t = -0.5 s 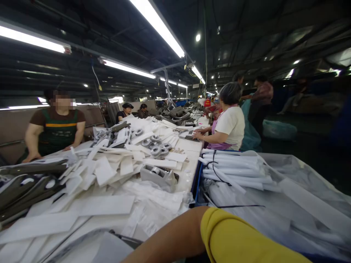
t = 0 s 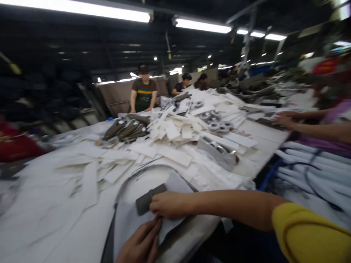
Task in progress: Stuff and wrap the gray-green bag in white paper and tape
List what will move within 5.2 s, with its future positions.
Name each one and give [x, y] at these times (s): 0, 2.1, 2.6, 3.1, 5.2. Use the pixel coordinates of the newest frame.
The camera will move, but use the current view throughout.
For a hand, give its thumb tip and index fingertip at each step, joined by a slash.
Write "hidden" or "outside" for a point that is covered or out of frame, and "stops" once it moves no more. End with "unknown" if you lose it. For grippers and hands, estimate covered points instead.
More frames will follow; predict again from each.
flat white foam pad: [173, 155] hidden hidden [152, 214] hidden
white foam roll: hidden hidden [340, 197] [245, 217] hidden
right hand: [155, 219]/[156, 216] [241, 181]/[236, 173] outside [313, 241]/[292, 221] unknown

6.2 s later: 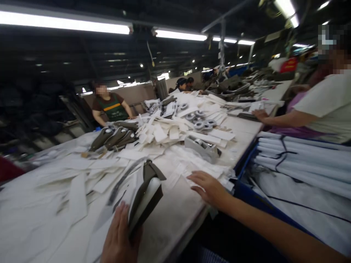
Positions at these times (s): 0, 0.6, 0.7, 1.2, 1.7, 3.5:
gray-green handbag with tissue-covered flap: hidden [117, 211] [116, 209] [120, 209] [134, 213] [137, 220]
flat white foam pad: hidden [95, 228] [93, 226] [95, 226] [127, 214] [137, 226]
clear plastic wrapping strip: [184, 180] [176, 181] [173, 191] [165, 212] [175, 234] [152, 175]
right hand: [192, 188]/[185, 180] [185, 186]/[185, 189] [181, 206]/[182, 210] [156, 227]/[154, 201] [170, 187]/[165, 181] [146, 181]/[147, 176]

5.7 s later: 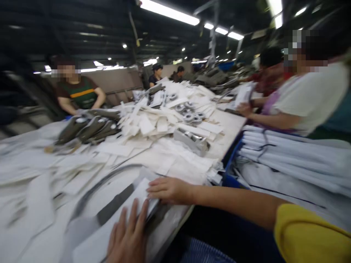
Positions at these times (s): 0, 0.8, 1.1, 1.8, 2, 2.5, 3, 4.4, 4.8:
gray-green handbag with tissue-covered flap: [118, 219] [120, 228] [117, 228] [118, 230] [120, 228] [120, 226] stops
clear plastic wrapping strip: [144, 190] [139, 196] [136, 191] [144, 197] [166, 215] [169, 221] [170, 220] [170, 229] [169, 231]
left hand: [136, 233]/[147, 207] [153, 210]/[149, 198] [153, 212]/[151, 198] [155, 209]/[149, 198] stops
right hand: [157, 206]/[148, 198] [161, 202]/[148, 202] [144, 191]/[138, 191] [161, 200]/[151, 193] [184, 224]/[170, 213] [175, 214]/[165, 212] [181, 226]/[168, 214] [187, 254]/[173, 235] [175, 222]/[167, 229]

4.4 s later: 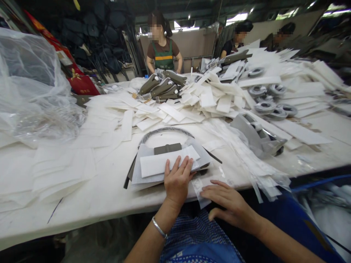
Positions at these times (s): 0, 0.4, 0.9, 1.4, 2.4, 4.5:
clear plastic wrapping strip: [201, 191] [200, 192] [204, 185] [203, 182] [194, 163] [194, 161]
left hand: [195, 171]/[193, 160] [195, 171]/[193, 160] [194, 171]/[193, 160] [190, 173]/[194, 165] [188, 172]/[192, 172] [187, 172]/[193, 164]
right hand: [209, 217]/[203, 197] [206, 190]/[198, 190] [209, 181]/[200, 181] [211, 179]/[200, 179] [193, 158]/[192, 159] [297, 154]/[291, 159]

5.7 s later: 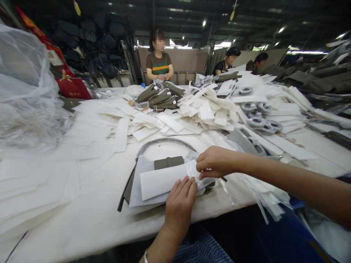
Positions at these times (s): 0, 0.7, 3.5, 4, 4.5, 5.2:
gray-green handbag with tissue-covered flap: [167, 182] [167, 182] hidden hidden [162, 163] [163, 158]
flat white foam pad: [168, 180] [168, 181] hidden hidden [156, 155] [158, 151]
clear plastic wrapping strip: [195, 174] [196, 180] hidden hidden [176, 151] [179, 148]
small piece of clear tape: [196, 167] [190, 174] hidden hidden hidden hidden
right hand: [200, 177]/[206, 173] [193, 173]/[192, 170] unknown

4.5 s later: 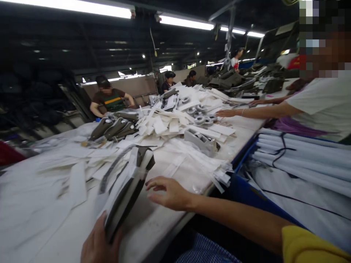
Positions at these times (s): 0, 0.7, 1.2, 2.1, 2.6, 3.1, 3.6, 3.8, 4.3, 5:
gray-green handbag with tissue-covered flap: [125, 191] [125, 186] [121, 184] [123, 182] [149, 187] [152, 186] [154, 188] [154, 191] [158, 197] [157, 198]
flat white foam pad: [117, 186] [118, 182] [113, 180] [114, 179] [145, 185] [149, 184] [151, 185] [154, 187] [152, 200] [152, 200]
clear plastic wrapping strip: [137, 172] [139, 169] [134, 168] [135, 167] [169, 172] [172, 174] [175, 176] [176, 179] [174, 188] [173, 188]
clear plastic wrapping strip: hidden [174, 168] [180, 224] [163, 243] [159, 243] [162, 242] [160, 241] [157, 245] [151, 254] [151, 254]
left hand: [117, 225]/[102, 214] [113, 224]/[100, 214] [109, 225]/[92, 217] [109, 226]/[95, 215] [132, 230]/[130, 215] [130, 226]/[131, 208] [137, 219]/[137, 202] [140, 222]/[142, 207] [136, 238]/[144, 220] [141, 238]/[145, 217]
right hand: [151, 196]/[149, 190] [184, 160]/[185, 162] [163, 195]/[163, 194] [155, 221]/[149, 201] [148, 215]/[143, 210] [150, 213]/[144, 207] [154, 232]/[144, 223] [156, 246]/[148, 248] [143, 180]/[148, 180] [137, 188]/[144, 184]

